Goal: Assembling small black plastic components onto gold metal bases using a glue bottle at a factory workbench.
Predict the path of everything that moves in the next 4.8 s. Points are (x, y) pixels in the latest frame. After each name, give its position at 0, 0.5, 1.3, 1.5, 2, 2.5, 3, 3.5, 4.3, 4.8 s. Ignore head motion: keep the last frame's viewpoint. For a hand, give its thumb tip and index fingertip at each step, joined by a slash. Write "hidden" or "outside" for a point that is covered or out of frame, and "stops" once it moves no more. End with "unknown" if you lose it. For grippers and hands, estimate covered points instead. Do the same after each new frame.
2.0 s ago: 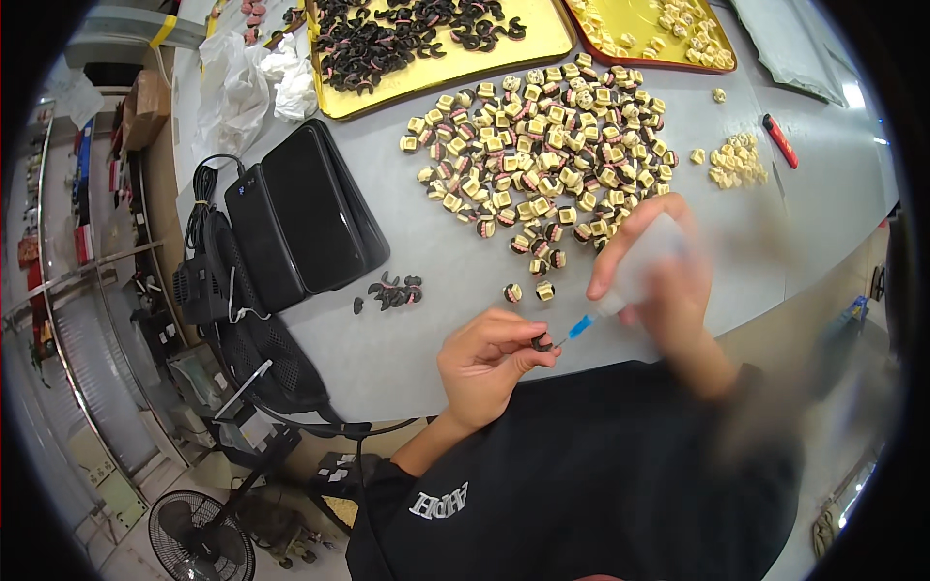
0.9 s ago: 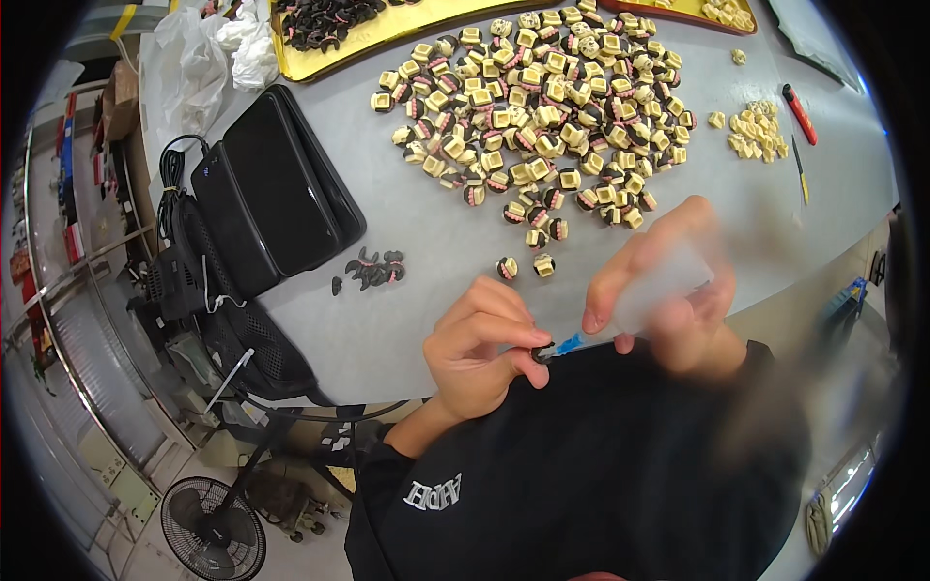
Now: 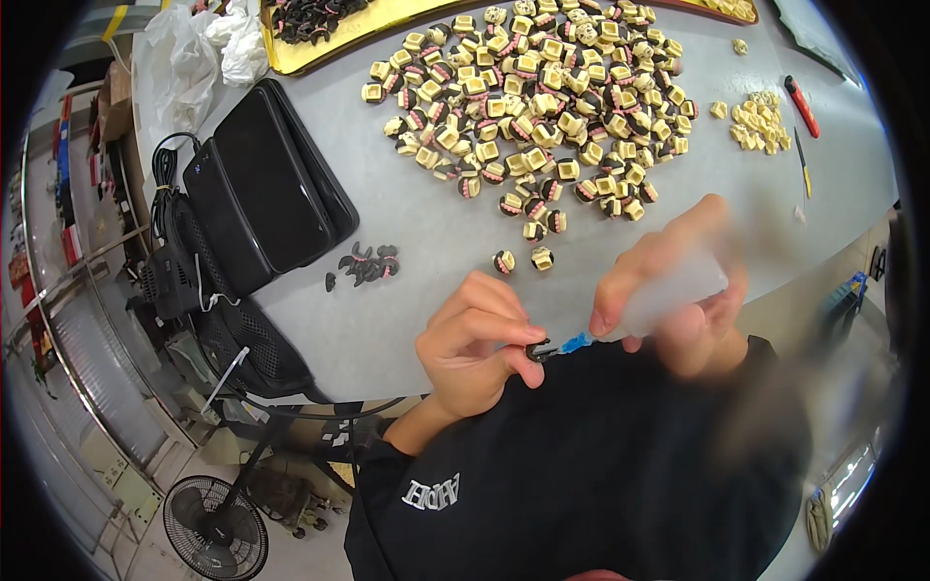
translucent glue bottle with blue nozzle: (666, 293) (668, 302) (787, 162) (753, 138) (735, 140) stops
small black U-shaped plastic piece: (539, 350) (535, 346) (493, 339) (492, 340) (494, 337) (495, 340) (496, 343) (485, 342) (516, 332) (542, 276)
small pale gold base: hidden hidden hidden hidden hidden hidden hidden (546, 316) (526, 328) (555, 279)
left hand: (550, 376)/(535, 335) (552, 376)/(530, 333) (507, 371)/(497, 323) (502, 369)/(492, 325) (504, 355)/(496, 320) unknown
right hand: (683, 342)/(654, 245) (673, 368)/(667, 253) (768, 201)/(796, 164) (743, 158)/(775, 142) (773, 156)/(800, 147) (747, 159)/(763, 152) (828, 205)/(837, 198) (555, 331)/(547, 299) (531, 347)/(512, 303) (563, 285)/(526, 263)

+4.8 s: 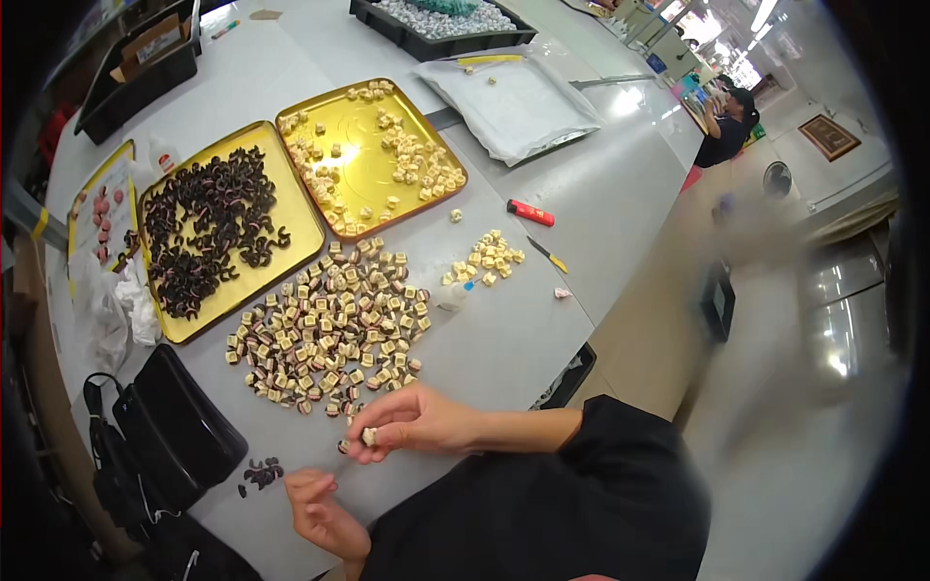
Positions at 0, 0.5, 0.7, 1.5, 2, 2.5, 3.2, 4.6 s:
small black U-shaped plastic piece: (362, 437) (355, 457) (358, 470) hidden hidden hidden hidden hidden
small pale gold base: (371, 436) (362, 456) (365, 470) (393, 487) (381, 434) (370, 376) (391, 379) hidden
small black U-shaped plastic piece: hidden hidden hidden hidden hidden (307, 455) (314, 463) (339, 499)
left hand: (314, 508)/(331, 479) (369, 478)/(343, 465) (382, 472)/(354, 457) (387, 483)/(385, 476) (300, 470)/(276, 456) (311, 467)/(295, 456) (320, 466)/(306, 464) (338, 512)/(330, 488)
right hand: (376, 437)/(350, 434) (371, 456)/(341, 428) (374, 473)/(336, 434) (402, 497)/(370, 459) (368, 366)/(367, 312) (394, 376)/(389, 351) (418, 373)/(416, 357) (462, 315)/(453, 273)

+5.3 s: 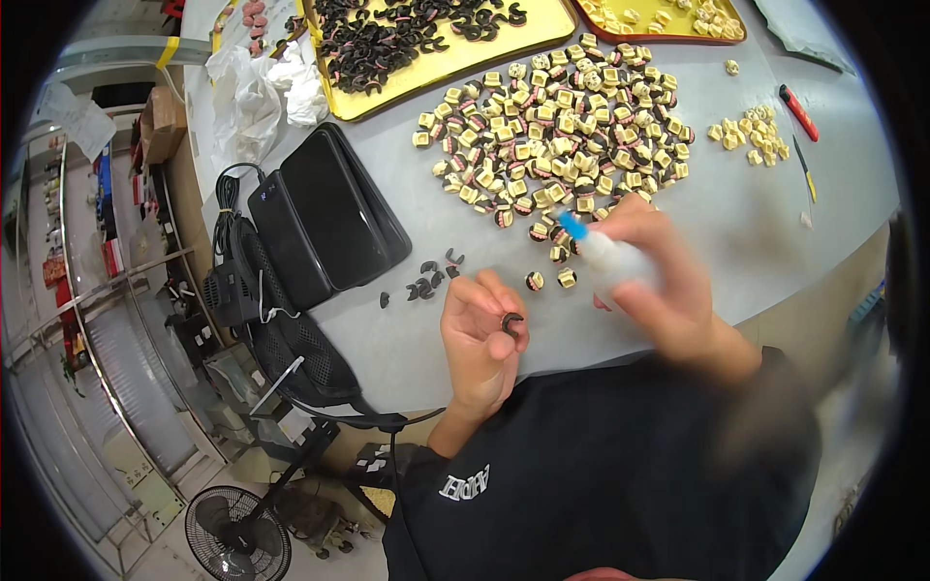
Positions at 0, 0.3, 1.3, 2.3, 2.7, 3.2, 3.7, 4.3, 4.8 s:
translucent glue bottle with blue nozzle: (618, 261) (638, 262) (673, 280) (666, 288) (666, 290) (668, 290) (675, 289) (672, 292) (687, 270)
small black U-shaped plastic piece: (511, 322) (522, 342) (568, 353) (575, 354) (575, 353) (575, 355) (574, 353) (576, 352) (563, 346)
left hand: (507, 343)/(490, 310) (504, 387)/(509, 330) (575, 359)/(551, 323) (581, 357)/(566, 329) (582, 358)/(567, 331) (580, 358)/(566, 333) (579, 360)/(564, 331) (580, 359)/(564, 329) (571, 360)/(549, 322)
right hand: (615, 297)/(599, 235) (650, 282)/(620, 221) (714, 284)/(664, 234) (693, 322)/(664, 256) (701, 324)/(665, 255) (706, 329)/(668, 256) (720, 339)/(688, 260) (717, 331)/(687, 263) (748, 287)/(713, 227)

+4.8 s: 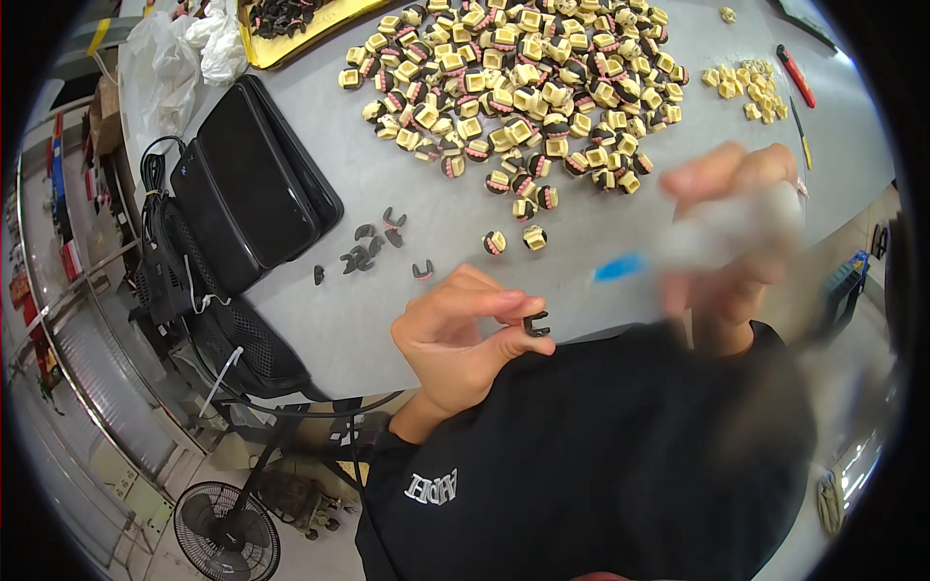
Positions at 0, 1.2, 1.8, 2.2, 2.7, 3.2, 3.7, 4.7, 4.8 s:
translucent glue bottle with blue nozzle: (715, 238) (654, 221) stops
small black U-shaped plastic piece: (535, 324) (515, 309) (519, 320) (527, 348) (528, 350) (536, 355) (530, 359) (524, 371) (524, 371)
small pale gold base: hidden hidden (747, 89) (624, 433) (548, 343) (554, 350) (548, 353) (539, 363) (539, 364)
left hand: (546, 339)/(516, 296) (530, 320)/(492, 289) (536, 332)/(497, 296) (544, 352)/(503, 330) (547, 356)/(508, 337) (552, 358)/(527, 341) (546, 360)/(518, 348) (539, 370)/(507, 366) (540, 371)/(508, 365)
right hand: (789, 268)/(732, 183) (724, 169)/(746, 140) (746, 103)/(751, 82) (649, 445)/(658, 434) (569, 352)/(575, 298) (570, 359)/(566, 287) (562, 363)/(558, 290) (554, 373)/(552, 292) (553, 372)/(552, 291)

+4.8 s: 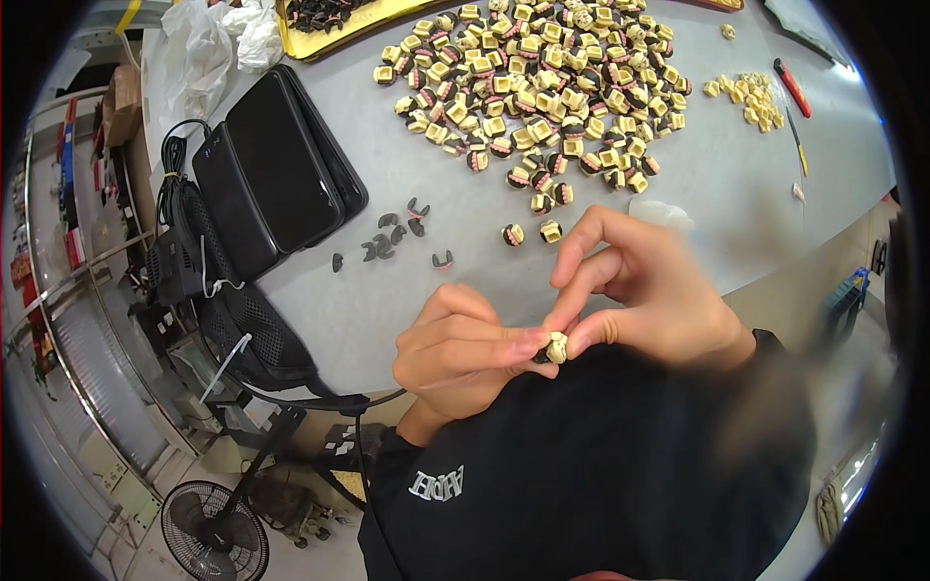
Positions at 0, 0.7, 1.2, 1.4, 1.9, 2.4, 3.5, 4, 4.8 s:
small black U-shaped plastic piece: (542, 354) (539, 294) (538, 296) (534, 311) (540, 323) (518, 294) hidden hidden hidden
small pale gold base: (557, 347) (547, 305) (545, 299) (537, 317) (539, 329) (521, 300) hidden hidden hidden
small black U-shaped plastic piece: (442, 261) (442, 261) (442, 261) (442, 261) (442, 261) (442, 261) (442, 261) (476, 272) (525, 288)
left hand: (555, 359)/(527, 348) (533, 351)/(493, 324) (514, 327)/(494, 304) (543, 337)/(524, 304) (522, 313)/(536, 312) (492, 294)/(499, 282) (472, 295)/(446, 271) (536, 331)/(533, 302) (513, 305)/(517, 276)
right hand: (572, 353)/(569, 276) (553, 320)/(519, 273) (555, 303)/(521, 281) (549, 318)/(517, 244) (547, 338)/(528, 241) (531, 315)/(528, 233) (746, 350)/(781, 329) (676, 257)/(730, 203) (663, 229)/(675, 186)

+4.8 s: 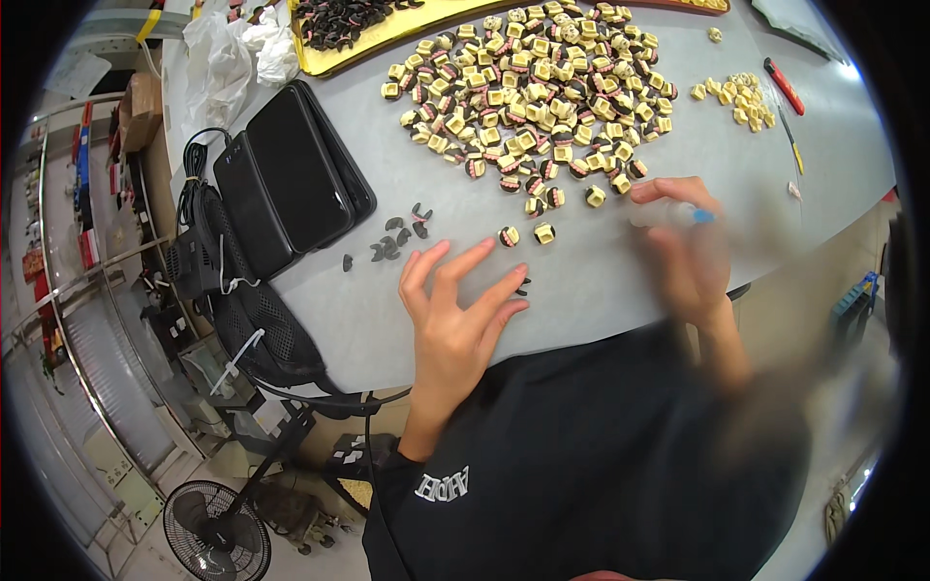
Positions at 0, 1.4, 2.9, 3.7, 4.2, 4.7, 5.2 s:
translucent glue bottle with blue nozzle: (666, 219) (616, 217) (629, 255) (632, 259) (647, 253) (646, 256) (728, 177)
small black U-shaped plastic piece: (522, 286) (493, 299) (531, 316) (534, 316) (532, 314) (532, 310) (513, 312)
left hand: (512, 304)/(515, 275) (505, 310)/(489, 285) (552, 341)/(537, 304) (554, 346)/(540, 308) (553, 341)/(536, 305) (552, 340)/(534, 303) (535, 332)/(511, 303)
right hand: (652, 227)/(661, 185) (632, 232)/(613, 163) (644, 269)/(612, 215) (656, 294)/(619, 220) (668, 294)/(633, 216) (668, 307)/(636, 219) (738, 199)/(744, 157)

